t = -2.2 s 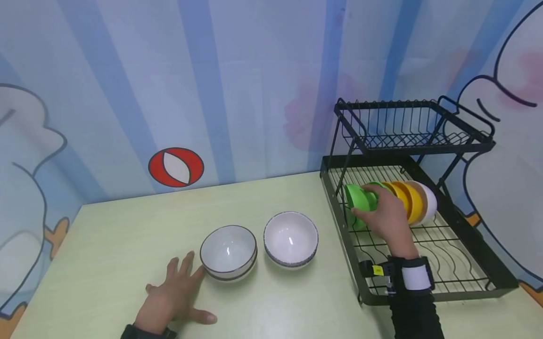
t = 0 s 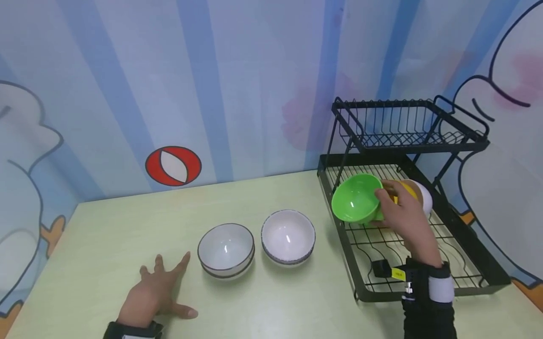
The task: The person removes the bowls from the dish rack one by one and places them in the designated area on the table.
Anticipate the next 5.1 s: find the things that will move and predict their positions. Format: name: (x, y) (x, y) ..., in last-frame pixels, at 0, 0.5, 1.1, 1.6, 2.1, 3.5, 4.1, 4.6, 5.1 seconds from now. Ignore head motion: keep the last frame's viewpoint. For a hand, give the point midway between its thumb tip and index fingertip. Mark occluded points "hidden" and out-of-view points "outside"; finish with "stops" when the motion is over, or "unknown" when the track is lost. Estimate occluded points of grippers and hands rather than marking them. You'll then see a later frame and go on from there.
green plastic bowl: (357, 199) (361, 200) (364, 197) (366, 194) (359, 198) (311, 211) (290, 221) (275, 232) (256, 247)
right hand: (370, 181) (371, 186) (374, 185) (373, 183) (366, 185) (321, 199) (303, 211) (290, 220) (274, 227)

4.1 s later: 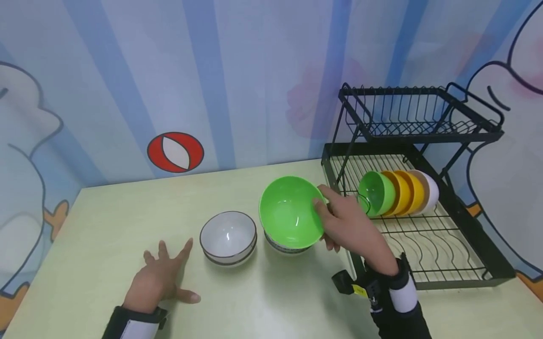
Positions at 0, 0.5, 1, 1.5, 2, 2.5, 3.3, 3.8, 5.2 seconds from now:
green plastic bowl: (293, 212) (278, 223) (258, 237) (243, 258) (236, 266) (232, 271) (226, 280) (222, 288) (220, 297)
right hand: (306, 202) (293, 210) (277, 217) (262, 233) (255, 241) (251, 244) (248, 255) (245, 260) (235, 260)

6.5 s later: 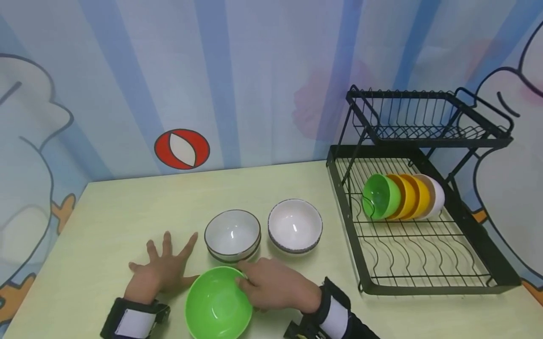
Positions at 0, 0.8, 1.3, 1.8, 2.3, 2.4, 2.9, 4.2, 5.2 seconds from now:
right hand: (238, 275) (236, 278) (238, 268) (260, 243) (317, 197) (332, 188) (367, 180) (374, 185) (373, 192)

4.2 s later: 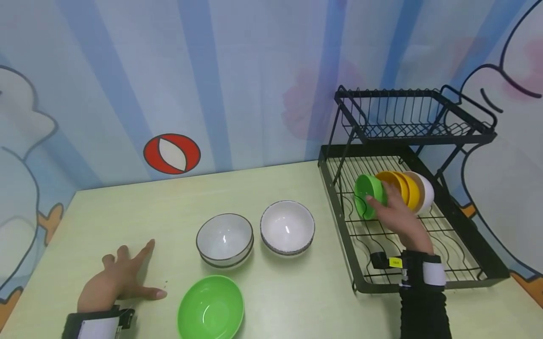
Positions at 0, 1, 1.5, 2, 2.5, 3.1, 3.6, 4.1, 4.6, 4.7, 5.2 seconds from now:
right hand: (365, 184) (365, 190) (366, 191) (370, 188) (376, 183) (384, 181) (382, 181) (377, 182) (373, 186) stops

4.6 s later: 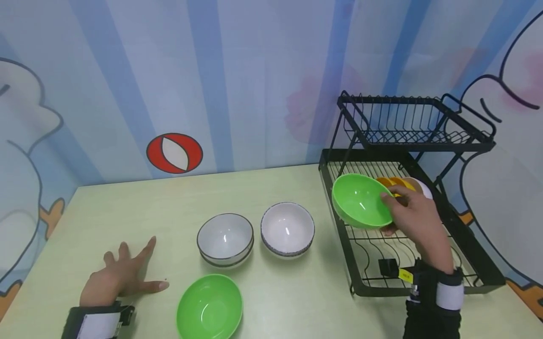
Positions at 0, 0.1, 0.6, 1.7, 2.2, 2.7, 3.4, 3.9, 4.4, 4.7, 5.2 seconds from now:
green plastic bowl: (362, 201) (362, 197) (359, 197) (344, 199) (338, 202) (327, 204) (305, 214) (295, 218) (269, 234) (261, 242) (254, 247)
left hand: (170, 255) (170, 255) (170, 255) (169, 255) (171, 255) (165, 238) (170, 215) (187, 218) (212, 229) (237, 255) (245, 265)
right hand: (373, 190) (372, 190) (371, 188) (358, 189) (353, 189) (342, 191) (320, 201) (310, 205) (288, 218) (279, 223) (273, 227)

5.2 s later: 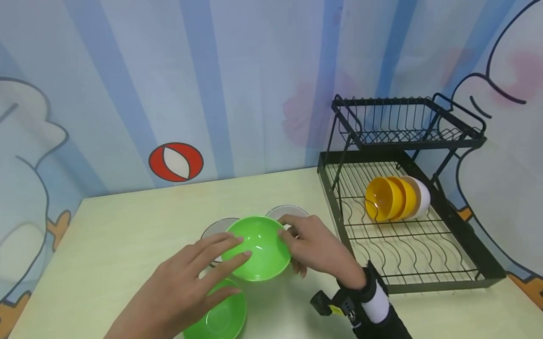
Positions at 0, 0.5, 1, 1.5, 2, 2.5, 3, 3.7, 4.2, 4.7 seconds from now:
green plastic bowl: (256, 249) (251, 255) (247, 259) (243, 262) (244, 272) (242, 278) (239, 283) (233, 290) (227, 294) (221, 300)
left hand: (247, 266) (246, 272) (243, 284) (231, 289) (230, 302) (231, 309) (230, 314) (229, 320) stops
right hand: (274, 229) (267, 233) (263, 236) (260, 236) (270, 227) (305, 208) (332, 193) (361, 192) (377, 183) (381, 187)

